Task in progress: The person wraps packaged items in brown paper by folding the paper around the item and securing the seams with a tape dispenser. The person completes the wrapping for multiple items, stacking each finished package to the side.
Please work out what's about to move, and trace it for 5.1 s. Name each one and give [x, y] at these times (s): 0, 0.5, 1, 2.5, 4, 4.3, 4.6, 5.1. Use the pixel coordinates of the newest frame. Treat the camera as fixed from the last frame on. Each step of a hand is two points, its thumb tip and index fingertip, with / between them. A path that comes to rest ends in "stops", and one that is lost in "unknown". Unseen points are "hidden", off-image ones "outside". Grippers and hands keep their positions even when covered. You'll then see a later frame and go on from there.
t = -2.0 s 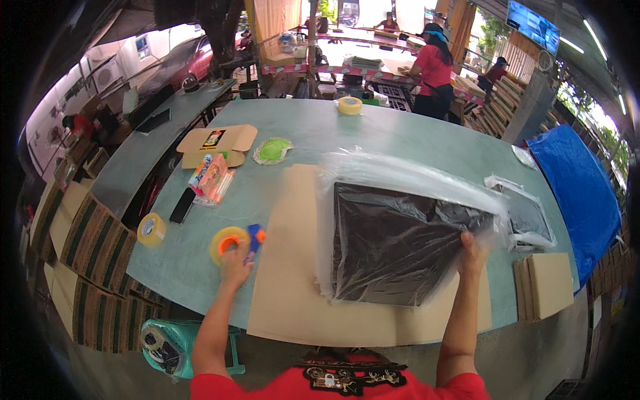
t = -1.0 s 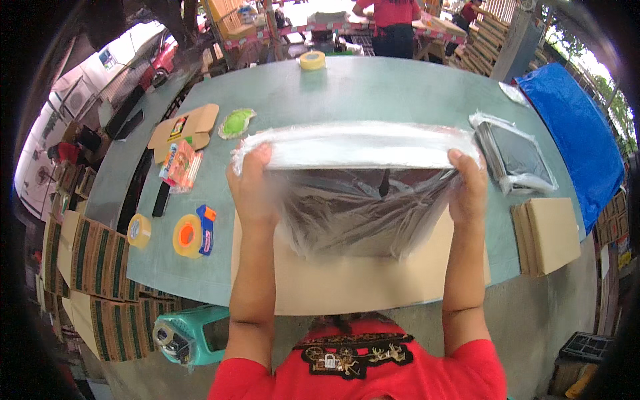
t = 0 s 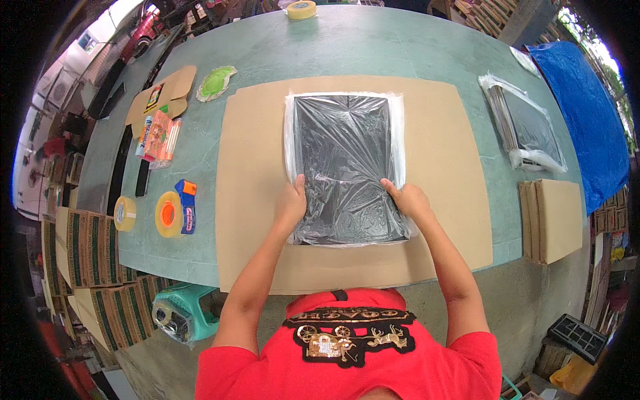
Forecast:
black item in clear plastic wrap: [346, 168] [350, 168] [343, 166] [305, 170] hidden hidden hidden hidden
brown wrapping paper sheet: [425, 160] [431, 182] [432, 174] [329, 161] [349, 157] [342, 153] [342, 164] [352, 157]
left hand: [300, 176]/[295, 194] [298, 174]/[291, 191] [292, 177]/[284, 191] [238, 188]/[230, 186] [362, 174]/[354, 180] [358, 178]/[348, 182] [298, 216]/[285, 212] [241, 129]/[227, 123]
right hand: [383, 180]/[402, 201] [485, 240]/[493, 236] [499, 249]/[496, 239] [321, 181]/[320, 157] [361, 136]/[358, 121] [371, 165]/[355, 155] [372, 171]/[357, 159] [379, 171]/[363, 160]

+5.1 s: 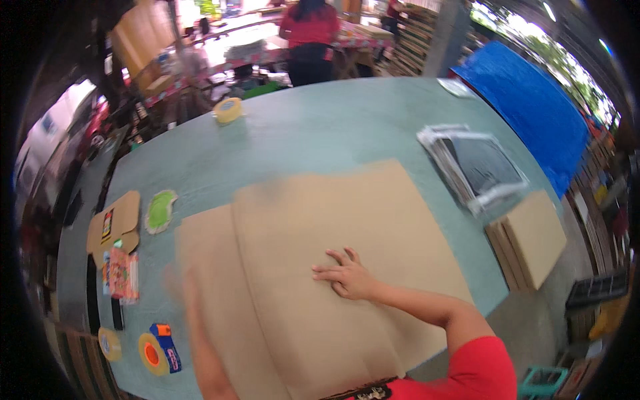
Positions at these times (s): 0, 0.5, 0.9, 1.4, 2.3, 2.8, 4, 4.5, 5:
brown wrapping paper sheet: [305, 275] [302, 283] [290, 279] [270, 267] [295, 274] [290, 278] [292, 293] [303, 306] [297, 291]
blue and orange tape dispenser: [158, 351] [188, 306] [292, 233] [295, 231] [321, 260] [322, 263] [200, 390] [215, 376] [215, 376]
left hand: [192, 265]/[176, 260] [184, 309]/[181, 292] [307, 247]/[292, 235] [315, 248]/[301, 235] [313, 249]/[308, 237] [306, 244]/[305, 239] [227, 386]/[211, 377] [399, 367]/[374, 363] [333, 372]/[329, 362]
right hand: [335, 283]/[316, 278] [327, 281]/[308, 277] [329, 276]/[314, 269] [284, 209]/[291, 209] [280, 195]/[294, 187] [278, 218]/[278, 225] [332, 373]/[307, 343] [313, 322]/[303, 294] [375, 360]/[370, 350]

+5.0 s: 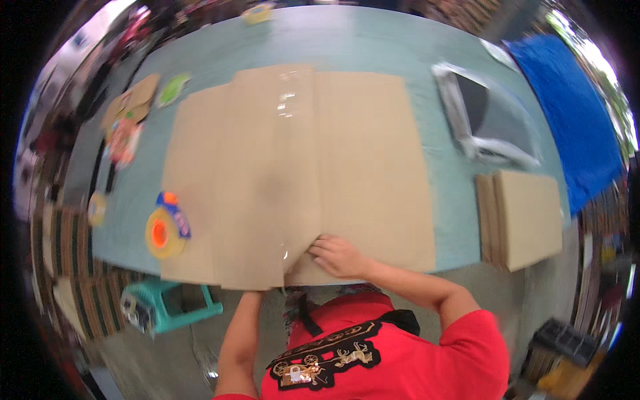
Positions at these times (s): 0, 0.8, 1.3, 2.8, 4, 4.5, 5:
brown wrapping paper sheet: [270, 175] [271, 176] [269, 181] [272, 174] [267, 159] [259, 162] [263, 154]
blue and orange tape dispenser: [167, 228] [167, 228] [167, 228] [167, 228] [167, 228] [167, 228] [238, 224]
left hand: [275, 267]/[275, 255] [233, 228]/[233, 214] [267, 305]/[267, 286] [228, 264]/[241, 250] [265, 231]/[248, 221] [199, 214]/[182, 205] [238, 233]/[248, 217]
right hand: [313, 263]/[312, 251] [264, 261]/[270, 246] [317, 292]/[319, 284] [284, 247]/[263, 220] [298, 236]/[301, 220] [265, 208]/[263, 217] [294, 192]/[273, 192]

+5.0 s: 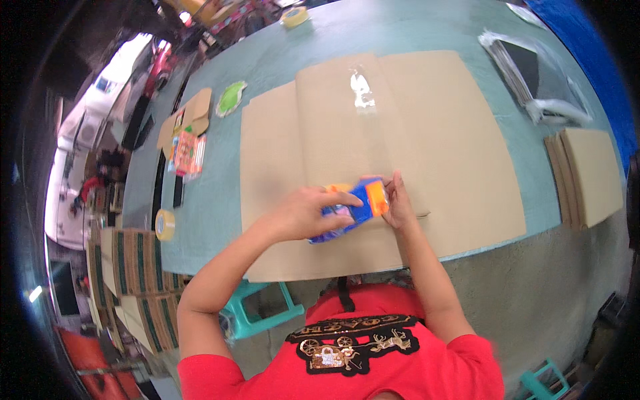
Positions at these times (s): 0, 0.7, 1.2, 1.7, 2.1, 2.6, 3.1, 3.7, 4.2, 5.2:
brown wrapping paper sheet: [350, 140] [359, 159] [352, 153] [350, 149] [357, 145] [353, 146] [351, 150] [350, 149] [343, 151] [371, 151]
blue and orange tape dispenser: [346, 208] [319, 162] [295, 153] [298, 148] [350, 196] [352, 205] [316, 211] [316, 211] [277, 225] [230, 206]
left hand: [346, 217]/[353, 200] [311, 186]/[316, 163] [361, 206]/[350, 198] [302, 170]/[293, 142] [337, 204]/[353, 184] [340, 219]/[354, 198] [327, 203]/[331, 190] [340, 205]/[342, 189] [298, 231]/[298, 217] [269, 165]/[262, 150]
right hand: [388, 174]/[367, 177] [396, 163]/[385, 174] [396, 178]/[377, 186] [367, 175]/[360, 168] [385, 176]/[370, 173] [393, 176]/[389, 179] [416, 181]/[410, 166] [428, 174]/[454, 156] [362, 175]/[382, 154] [479, 210]/[492, 180]

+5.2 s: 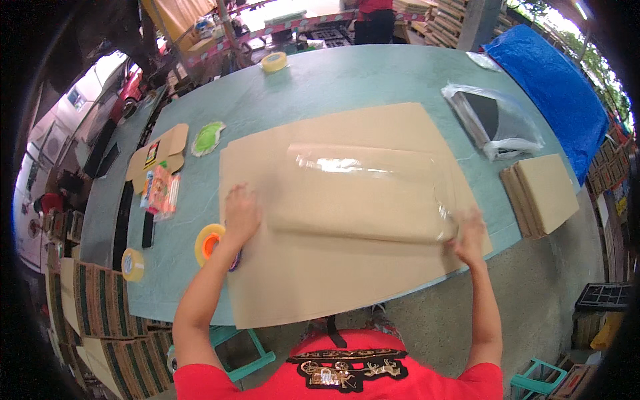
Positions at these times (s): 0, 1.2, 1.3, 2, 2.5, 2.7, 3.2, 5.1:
brown wrapping paper sheet: [360, 195] [354, 208] [359, 209] [358, 206] [353, 205] [355, 201] stops
left hand: [258, 206]/[252, 191] [327, 314]/[325, 308] [353, 310]/[352, 300] [353, 267]/[341, 257] [403, 286]/[391, 273] [366, 268]/[363, 253] [358, 313]/[365, 298] [334, 267]/[329, 267]
right hand: [451, 241]/[460, 214] [379, 320]/[371, 312] [370, 323]/[364, 312] [361, 296]/[362, 284] [370, 195]/[379, 176] [379, 193]/[384, 180] [359, 294]/[363, 277] [404, 269]/[397, 269]

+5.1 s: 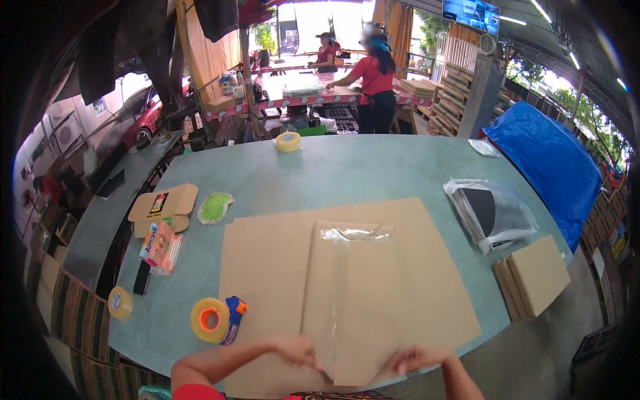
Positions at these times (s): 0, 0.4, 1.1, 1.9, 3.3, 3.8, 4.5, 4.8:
brown wrapping paper sheet: [350, 298] [351, 298] [347, 288] [348, 289] [353, 296] [349, 292] [355, 291] [351, 281]
blue and orange tape dispenser: [217, 320] [217, 320] [217, 320] [217, 320] [217, 320] [217, 320] [324, 303] [374, 325]
left hand: [324, 357]/[318, 355] [360, 257]/[358, 236] [320, 349]/[335, 336] [315, 363]/[333, 350] [334, 359]/[332, 354] [350, 319]/[336, 321] [311, 309]/[318, 289] [376, 336]/[386, 328]
right hand: [391, 361]/[384, 360] [365, 249]/[367, 236] [359, 350]/[358, 320] [337, 341]/[328, 315] [381, 352]/[378, 336] [351, 329]/[350, 333] [377, 317]/[367, 320] [391, 318]/[382, 316]

